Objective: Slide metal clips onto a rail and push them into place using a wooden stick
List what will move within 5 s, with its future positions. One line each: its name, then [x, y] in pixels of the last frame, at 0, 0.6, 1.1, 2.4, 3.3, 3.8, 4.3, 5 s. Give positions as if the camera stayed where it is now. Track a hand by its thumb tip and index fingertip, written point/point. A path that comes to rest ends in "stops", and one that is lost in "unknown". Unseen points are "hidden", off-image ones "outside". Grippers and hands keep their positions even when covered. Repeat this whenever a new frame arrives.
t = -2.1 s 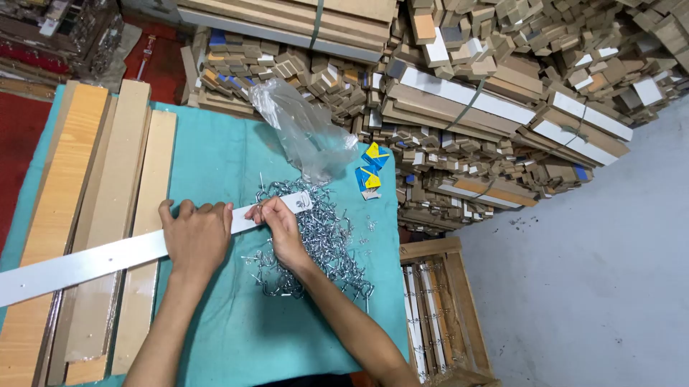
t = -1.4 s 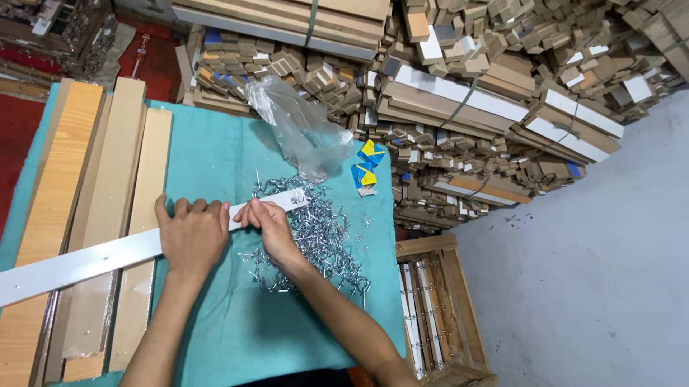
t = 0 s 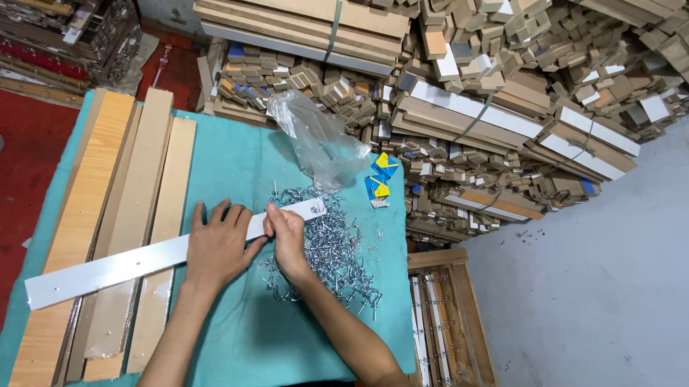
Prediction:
metal hook clip: [269, 213] [271, 210] [271, 210] [273, 218] [284, 216] [285, 213] [281, 215] [276, 222]
right hand: [268, 204]/[268, 236] [273, 197]/[276, 228] [275, 197]/[279, 228] [281, 206]/[282, 235] [305, 203]/[289, 212] [303, 201]/[294, 210] [298, 205]/[286, 217] [282, 206]/[272, 223]

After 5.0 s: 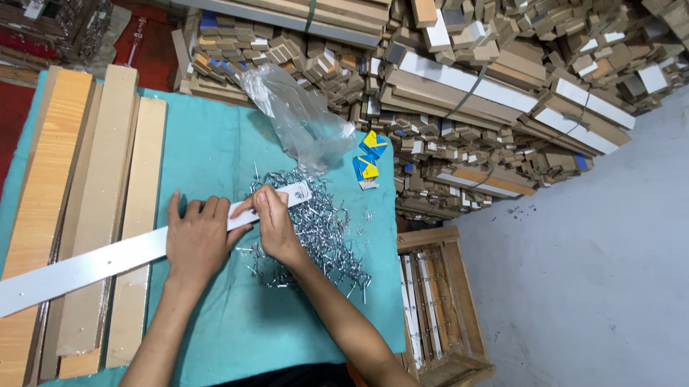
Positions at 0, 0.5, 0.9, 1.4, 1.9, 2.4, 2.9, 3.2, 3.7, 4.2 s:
white wooden rail: [159, 242] [160, 250] [162, 256] [168, 256] [167, 269] [172, 269] [162, 244] [162, 250] [165, 255] [164, 255]
left hand: [248, 226]/[223, 214] [234, 230]/[220, 210] [226, 214]/[228, 219] [253, 239]/[232, 223] [257, 236]/[236, 227] [261, 247]/[230, 234] [246, 225]/[225, 220] [245, 223]/[229, 209] [229, 214]/[228, 218] [229, 216]/[228, 223]
right hand: [260, 192]/[250, 211] [255, 223]/[248, 209] [262, 258]/[254, 209] [261, 265]/[253, 206] [270, 266]/[256, 210] [265, 269]/[263, 214] [257, 249]/[252, 201] [249, 237]/[254, 204] [249, 242]/[255, 212] [249, 237]/[257, 214]

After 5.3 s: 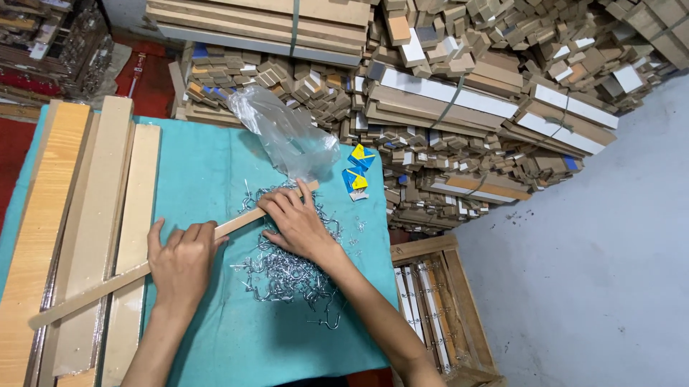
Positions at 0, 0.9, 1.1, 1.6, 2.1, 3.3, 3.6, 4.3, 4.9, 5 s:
white wooden rail: [188, 245] [192, 233] stops
metal hook clip: hidden hidden [246, 239] [230, 225] [219, 217] [215, 216] [219, 218] [218, 215] [218, 224] [219, 225]
left hand: [222, 239]/[212, 228] [212, 241]/[182, 223] [210, 243]/[184, 222] [211, 242]/[185, 226] [213, 243]/[184, 227] [208, 236]/[185, 225] [208, 241]/[185, 226] [208, 242]/[185, 229] [211, 245]/[191, 225] [218, 241]/[196, 229]
right hand: [264, 230]/[258, 203] [254, 252]/[258, 245] [248, 247]/[248, 242] [246, 224]/[240, 223] [217, 225]/[220, 224] [216, 228]/[225, 211] [216, 233]/[217, 227] [214, 233]/[217, 233] [218, 233]/[208, 214] [223, 235]/[219, 204]

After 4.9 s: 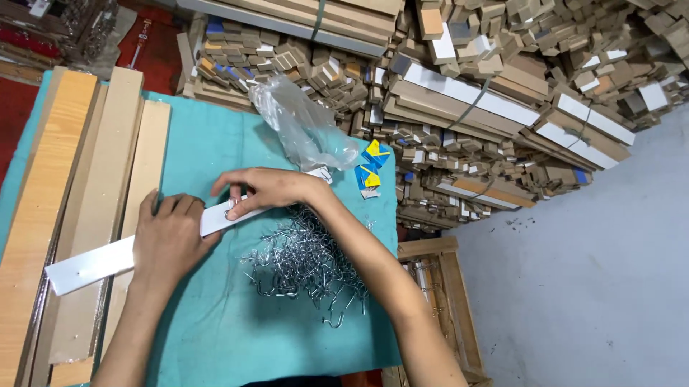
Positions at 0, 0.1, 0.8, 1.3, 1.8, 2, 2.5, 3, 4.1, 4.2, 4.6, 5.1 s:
white wooden rail: [205, 221] [202, 222] [202, 222] [202, 222] [201, 224] [201, 224] [201, 226] [198, 230] [214, 227] [221, 223] [223, 216] [224, 215]
metal hook clip: [229, 212] [229, 213] [235, 229] [232, 236] [233, 241] [232, 241] [233, 244] [233, 246] [239, 228] [249, 223] [251, 206] [252, 205]
left hand: [218, 231]/[199, 210] [228, 229]/[204, 214] [230, 232]/[202, 216] [226, 242]/[208, 217] [223, 241]/[209, 219] [222, 241]/[208, 219] [237, 269]/[209, 218] [242, 261]/[210, 220] [204, 251]/[183, 227] [210, 243]/[191, 216] [201, 242]/[183, 219] [186, 247]/[165, 217]
right hand: [229, 221]/[218, 200] [234, 224]/[229, 190] [241, 253]/[239, 203] [236, 272]/[229, 202] [230, 271]/[230, 206] [227, 268]/[232, 206] [229, 269]/[242, 216] [224, 252]/[237, 214] [264, 218]/[263, 192] [278, 217]/[270, 187] [260, 237]/[264, 225] [260, 240]/[270, 243]

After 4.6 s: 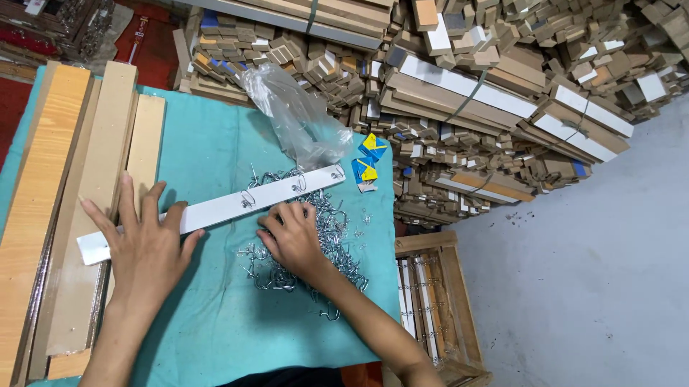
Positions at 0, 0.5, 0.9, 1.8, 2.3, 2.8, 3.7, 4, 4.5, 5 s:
metal hook clip: hidden [255, 240] [221, 240] [193, 233] [191, 234] [185, 237] [188, 232] [183, 229] [183, 223] hidden
left hand: [198, 236]/[180, 213] [183, 240]/[162, 211] [181, 242]/[153, 213] [181, 232]/[157, 213] [177, 234]/[156, 214] [181, 233]/[156, 217] [179, 234]/[155, 219] [182, 236]/[151, 217] [191, 248]/[159, 206] [268, 238]/[257, 201]
right hand: [257, 231]/[261, 219] [257, 233]/[266, 236] [221, 245]/[225, 230] [203, 247]/[205, 246] [199, 245]/[201, 244] [185, 231]/[189, 229] [203, 234]/[202, 197] [203, 231]/[201, 203] [277, 206]/[269, 199] [337, 178]/[357, 174]

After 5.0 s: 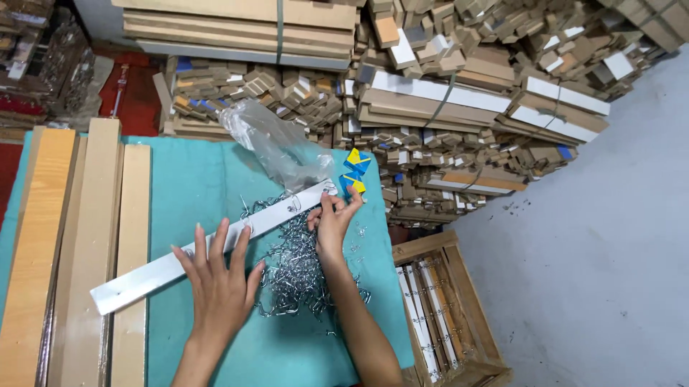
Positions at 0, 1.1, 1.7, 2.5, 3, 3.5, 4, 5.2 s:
metal hook clip: [294, 204] [294, 210] [295, 209] [293, 216] [293, 215] [289, 211] [290, 219] [291, 219]
metal hook clip: hidden hidden hidden [137, 295] [133, 301] [120, 297] [129, 292] [131, 305]
left hand: [263, 263]/[247, 229] [182, 281]/[154, 265] [156, 293]/[117, 278] [136, 295]/[115, 280] [131, 294]/[113, 282] [133, 288]/[103, 278] [132, 292]/[99, 291] [132, 296]/[100, 293]
right hand: [326, 195]/[345, 188] [256, 274]/[254, 261] [258, 286]/[255, 286] [154, 308]/[152, 306] [134, 321]/[136, 311] [140, 304]/[139, 303] [147, 301]/[152, 298] [146, 314]/[147, 310]

